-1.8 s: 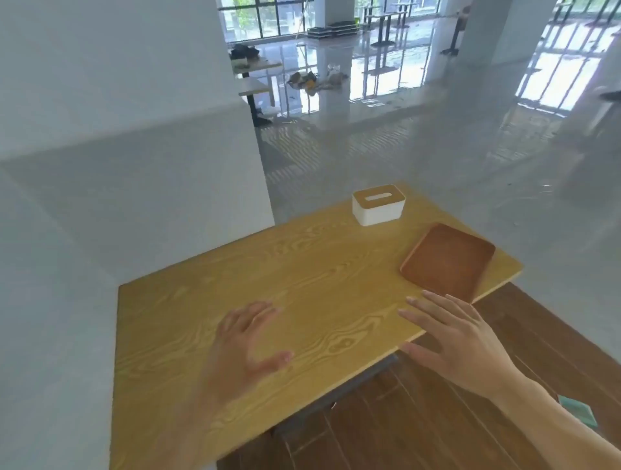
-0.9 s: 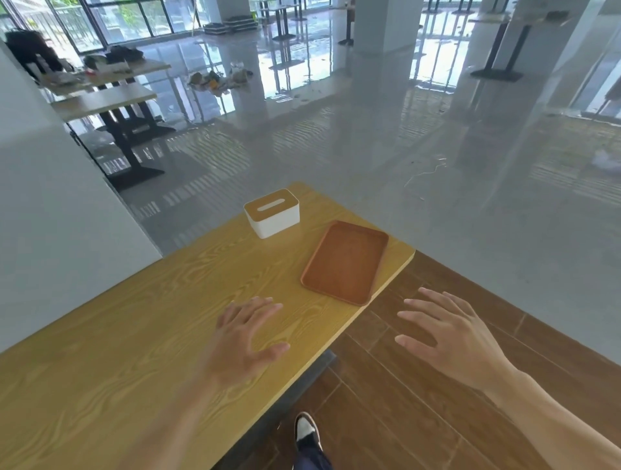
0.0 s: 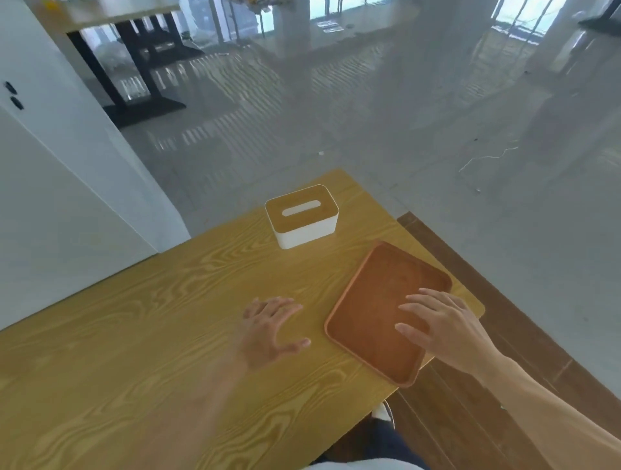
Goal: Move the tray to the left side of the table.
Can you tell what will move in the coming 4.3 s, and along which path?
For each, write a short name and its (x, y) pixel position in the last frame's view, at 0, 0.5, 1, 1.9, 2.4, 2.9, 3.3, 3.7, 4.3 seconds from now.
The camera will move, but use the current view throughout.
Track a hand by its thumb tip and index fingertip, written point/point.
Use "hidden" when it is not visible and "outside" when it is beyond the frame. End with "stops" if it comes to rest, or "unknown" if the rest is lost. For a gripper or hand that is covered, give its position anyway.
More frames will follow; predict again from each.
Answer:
brown wooden tray: (387, 310) (387, 310) (391, 308) (361, 311) (257, 402) outside (115, 449) (118, 376) (140, 336)
left hand: (308, 338)/(299, 303) (343, 329)/(315, 325) (351, 339)/(328, 342) (310, 369)/(282, 358) outside outside outside (29, 458)/outside (62, 384)/(43, 361)
right hand: (400, 325)/(401, 308) (436, 304)/(449, 307) (429, 316)/(443, 325) (407, 324)/(400, 305) (321, 415)/(312, 376) outside/(213, 468) (175, 455)/(186, 421) (164, 392)/(176, 378) (168, 361)/(176, 357)

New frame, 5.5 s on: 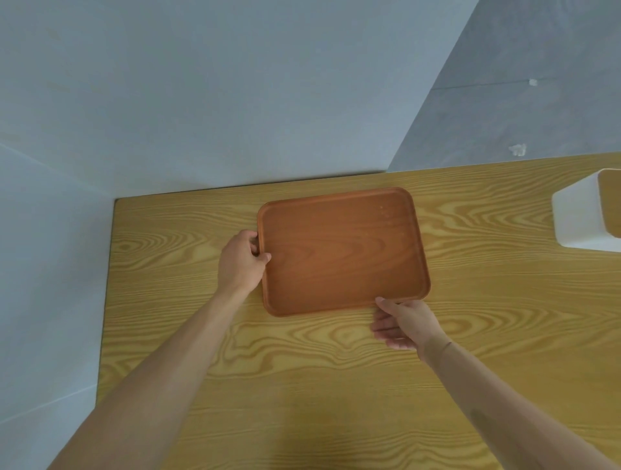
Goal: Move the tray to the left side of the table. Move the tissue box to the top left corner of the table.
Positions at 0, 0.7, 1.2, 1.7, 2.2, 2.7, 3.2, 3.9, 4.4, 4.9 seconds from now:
brown wooden tray: (343, 252) (341, 254) (339, 244) (335, 227) (331, 229) stops
left hand: (268, 252)/(256, 235) (292, 322)/(254, 269) (290, 308)/(253, 257) (284, 290)/(249, 240) (280, 290)/(246, 240) (262, 270)/(246, 245) (337, 302)/(334, 260) outside outside outside
right hand: (377, 298)/(374, 319) (401, 311)/(430, 265) (397, 294)/(425, 250) (389, 277)/(417, 234) (384, 277)/(411, 234) (390, 274)/(401, 249) (482, 336)/(479, 304) outside outside outside

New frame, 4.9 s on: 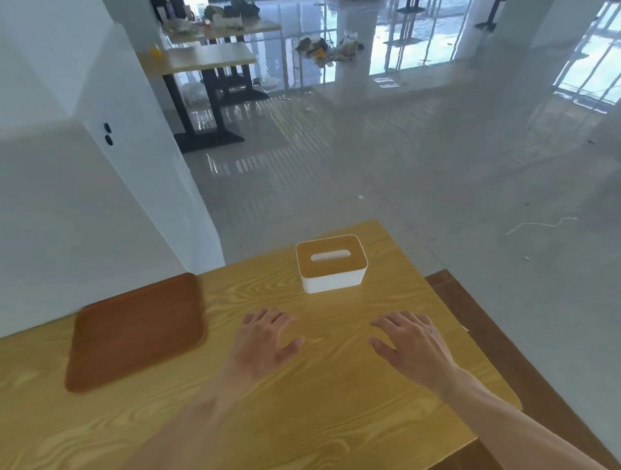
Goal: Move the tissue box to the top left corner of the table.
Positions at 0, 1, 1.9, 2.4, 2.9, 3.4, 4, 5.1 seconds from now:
white tissue box with wooden lid: (331, 262) (329, 266) (329, 272) (334, 282) (300, 329) outside outside outside
left hand: (302, 338)/(293, 323) (319, 272)/(305, 239) (320, 286)/(313, 241) (332, 309)/(315, 251) (304, 390)/(263, 316) outside outside outside
right hand: (373, 342)/(374, 327) (350, 268)/(346, 230) (354, 279)/(337, 235) (372, 295)/(347, 242) (349, 353)/(305, 289) outside outside outside

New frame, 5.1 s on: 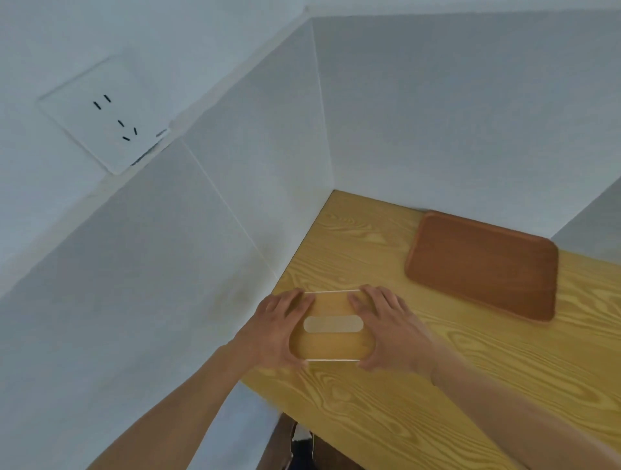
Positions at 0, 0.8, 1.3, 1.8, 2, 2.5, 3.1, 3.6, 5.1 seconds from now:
white tissue box with wooden lid: (333, 325) (319, 283) (318, 283) (317, 281) (318, 281) (320, 265) (331, 228) (338, 213) (349, 191)
left hand: (308, 363)/(311, 293) (292, 305)/(316, 251) (290, 300)/(312, 252) (297, 333)/(304, 290) (297, 338)/(303, 293) (304, 321)/(308, 274) (308, 272)/(321, 238) (314, 251)/(327, 222) (334, 220)/(343, 197)
right hand: (357, 363)/(354, 293) (326, 316)/(345, 262) (325, 315)/(341, 262) (313, 346)/(326, 302) (316, 348)/(328, 306) (321, 320)/(328, 285) (332, 272)/(337, 242) (340, 254)/(344, 226) (355, 219)/(351, 199)

